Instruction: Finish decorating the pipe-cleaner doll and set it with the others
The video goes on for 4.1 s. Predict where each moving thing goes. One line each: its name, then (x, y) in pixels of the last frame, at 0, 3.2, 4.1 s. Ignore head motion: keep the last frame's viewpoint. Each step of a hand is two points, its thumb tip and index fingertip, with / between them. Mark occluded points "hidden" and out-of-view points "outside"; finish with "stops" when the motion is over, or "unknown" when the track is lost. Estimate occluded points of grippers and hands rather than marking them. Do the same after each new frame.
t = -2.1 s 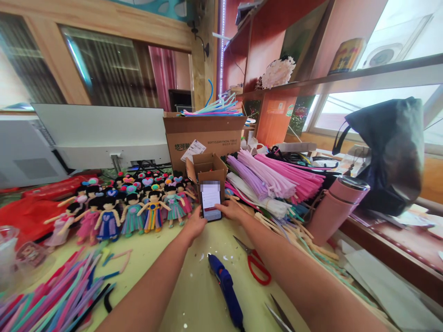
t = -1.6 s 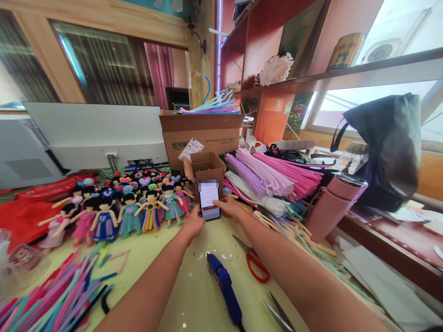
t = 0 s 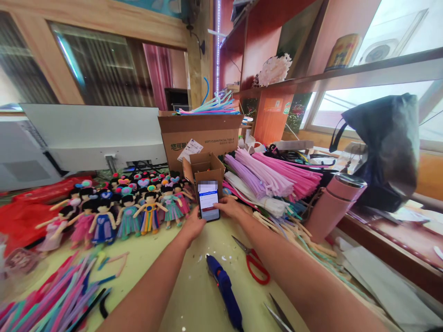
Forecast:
left hand: (205, 221)/(205, 205) outside outside
right hand: (213, 205)/(215, 206) (286, 324)/(274, 312) outside

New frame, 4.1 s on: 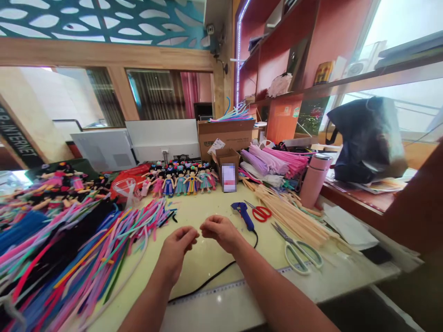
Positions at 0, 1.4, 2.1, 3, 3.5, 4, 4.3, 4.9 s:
left hand: (198, 231)/(196, 235) (206, 223)/(208, 229) (201, 221)/(202, 226) (197, 216)/(198, 220) (195, 218)/(196, 221) (199, 215)/(199, 219) (195, 217)/(195, 220) (195, 216)/(195, 219)
right hand: (201, 223)/(204, 228) (206, 224)/(208, 226) (205, 222)/(202, 224) (202, 227)/(195, 218) (201, 228)/(194, 218) (203, 222)/(197, 217) (200, 227)/(193, 217) (199, 229)/(192, 216)

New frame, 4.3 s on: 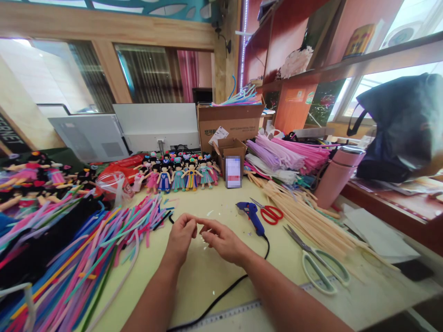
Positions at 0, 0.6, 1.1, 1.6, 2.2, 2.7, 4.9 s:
left hand: (196, 222)/(196, 225) (195, 221)/(196, 224) (198, 219)/(197, 222) (206, 222)/(207, 225) (210, 228)/(207, 233) (210, 228)/(205, 235) (222, 142)/(222, 142)
right hand: (202, 236)/(193, 222) (201, 238)/(192, 221) (205, 227)/(198, 222) (209, 222)/(208, 227) (205, 231)/(202, 233) (203, 228)/(205, 235) (205, 246)/(206, 241)

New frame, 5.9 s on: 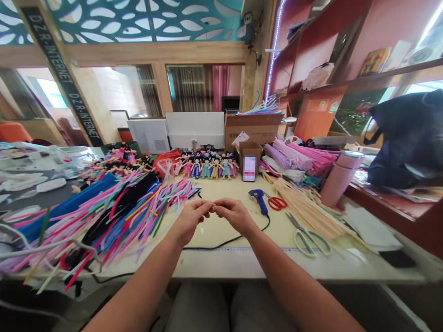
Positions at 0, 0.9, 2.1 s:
left hand: (214, 204)/(214, 211) (215, 230)/(222, 235) (217, 228)/(223, 209)
right hand: (213, 208)/(210, 210) (226, 228)/(222, 234) (226, 206)/(225, 210)

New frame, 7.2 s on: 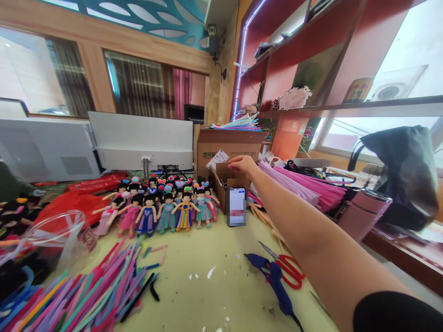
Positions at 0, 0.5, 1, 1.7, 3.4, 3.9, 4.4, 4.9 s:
right hand: (228, 166)/(227, 163) (219, 259)/(212, 233) outside/(297, 310) outside/(315, 318) unknown

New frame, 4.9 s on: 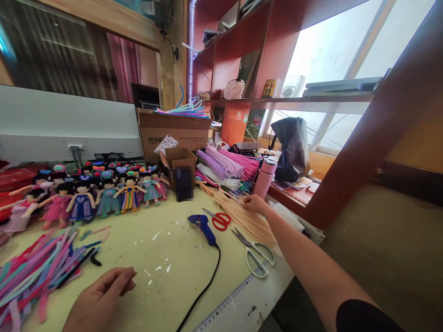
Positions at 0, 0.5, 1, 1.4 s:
small bunch of beige pipe cleaners: (246, 206) (261, 195) (185, 220) (139, 257)
left hand: (132, 270)/(135, 280) (131, 270)/(133, 282) (153, 253)/(169, 262) (146, 256)/(152, 267)
right hand: (241, 205)/(243, 203) (265, 199)/(267, 201) (184, 214)/(189, 212) (157, 225)/(154, 222)

